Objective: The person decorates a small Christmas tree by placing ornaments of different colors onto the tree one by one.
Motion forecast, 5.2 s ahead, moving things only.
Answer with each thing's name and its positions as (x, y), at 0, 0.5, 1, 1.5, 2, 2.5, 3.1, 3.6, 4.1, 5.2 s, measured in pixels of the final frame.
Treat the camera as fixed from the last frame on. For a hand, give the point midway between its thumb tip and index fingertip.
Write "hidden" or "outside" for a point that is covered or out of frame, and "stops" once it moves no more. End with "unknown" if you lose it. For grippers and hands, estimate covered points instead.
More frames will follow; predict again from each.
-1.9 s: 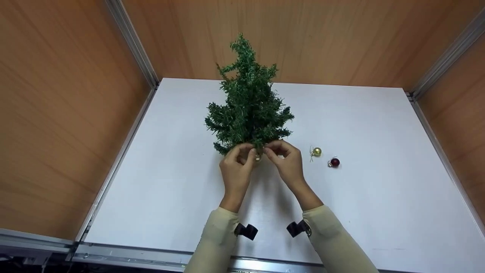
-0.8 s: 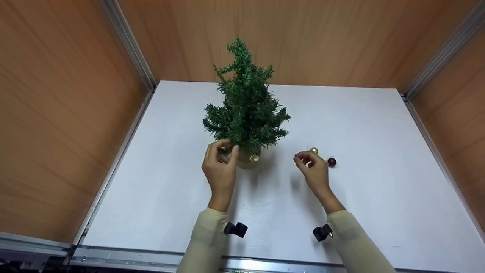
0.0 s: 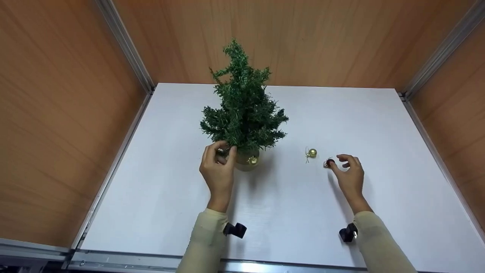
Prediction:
red ball ornament: (330, 162) (330, 162) (330, 163) (331, 162) (330, 163) (332, 162) (333, 154) (333, 145) stops
right hand: (331, 159) (329, 160) (327, 160) (327, 161) (327, 163) (329, 162) (329, 154) (327, 147) stops

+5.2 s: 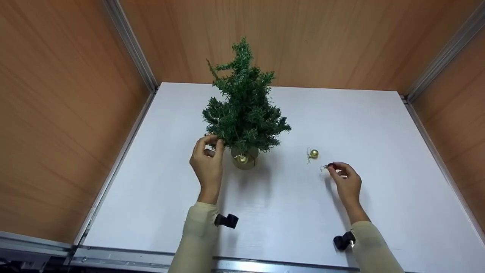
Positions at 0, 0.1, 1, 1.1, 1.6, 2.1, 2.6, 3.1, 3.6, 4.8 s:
red ball ornament: (330, 165) (331, 165) (332, 162) (330, 162) (328, 160) (326, 160) (323, 160) (320, 161) (316, 162) (310, 159)
right hand: (328, 165) (328, 165) (328, 162) (327, 162) (324, 159) (322, 159) (319, 159) (316, 159) (312, 160) (306, 156)

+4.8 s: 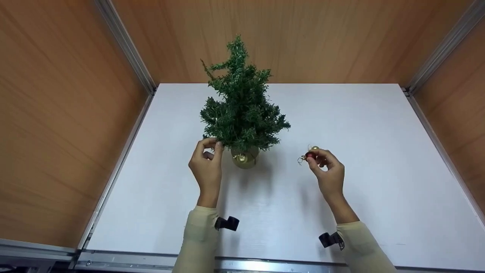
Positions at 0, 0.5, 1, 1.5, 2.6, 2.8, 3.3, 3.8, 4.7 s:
red ball ornament: (310, 156) (307, 155) (300, 153) (298, 153) (292, 153) (291, 154) (289, 155) (287, 154) (282, 154)
left hand: (215, 141) (216, 141) (215, 140) (216, 140) (215, 144) (216, 145) (228, 150) (252, 156) (269, 158)
right hand: (306, 154) (303, 153) (296, 151) (294, 152) (288, 152) (287, 152) (285, 153) (282, 152) (277, 152)

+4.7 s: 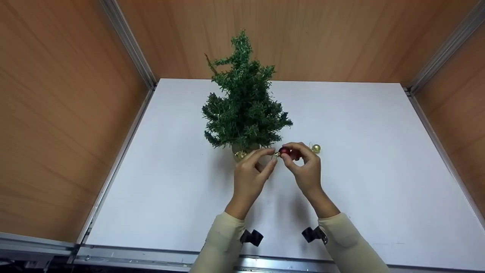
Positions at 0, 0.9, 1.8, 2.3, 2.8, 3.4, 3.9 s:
red ball ornament: (284, 152) (284, 152) (284, 153) (284, 156) (280, 163) (275, 166) (274, 164)
right hand: (280, 150) (280, 151) (280, 152) (280, 155) (275, 162) (269, 167) (273, 159)

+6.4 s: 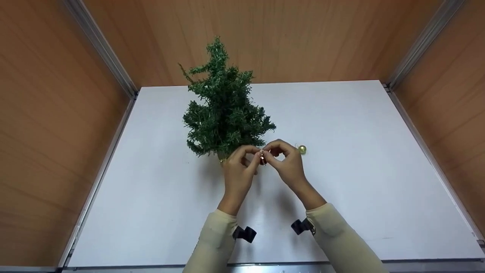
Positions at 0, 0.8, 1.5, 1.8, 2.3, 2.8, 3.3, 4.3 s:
left hand: (257, 152) (254, 146) (252, 143) (252, 142) (253, 142) (254, 145) (255, 144) (242, 150)

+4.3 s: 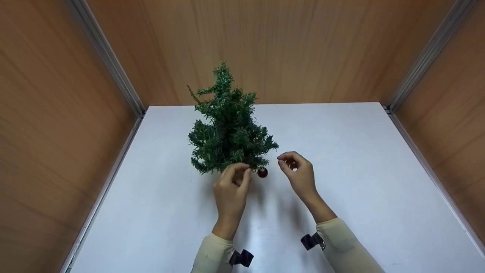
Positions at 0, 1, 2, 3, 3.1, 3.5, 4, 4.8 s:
left hand: (245, 168) (223, 169) (227, 165) (221, 163) stops
right hand: (275, 160) (306, 159) (304, 168) (303, 165) (303, 163) (300, 157) (297, 150) (291, 140)

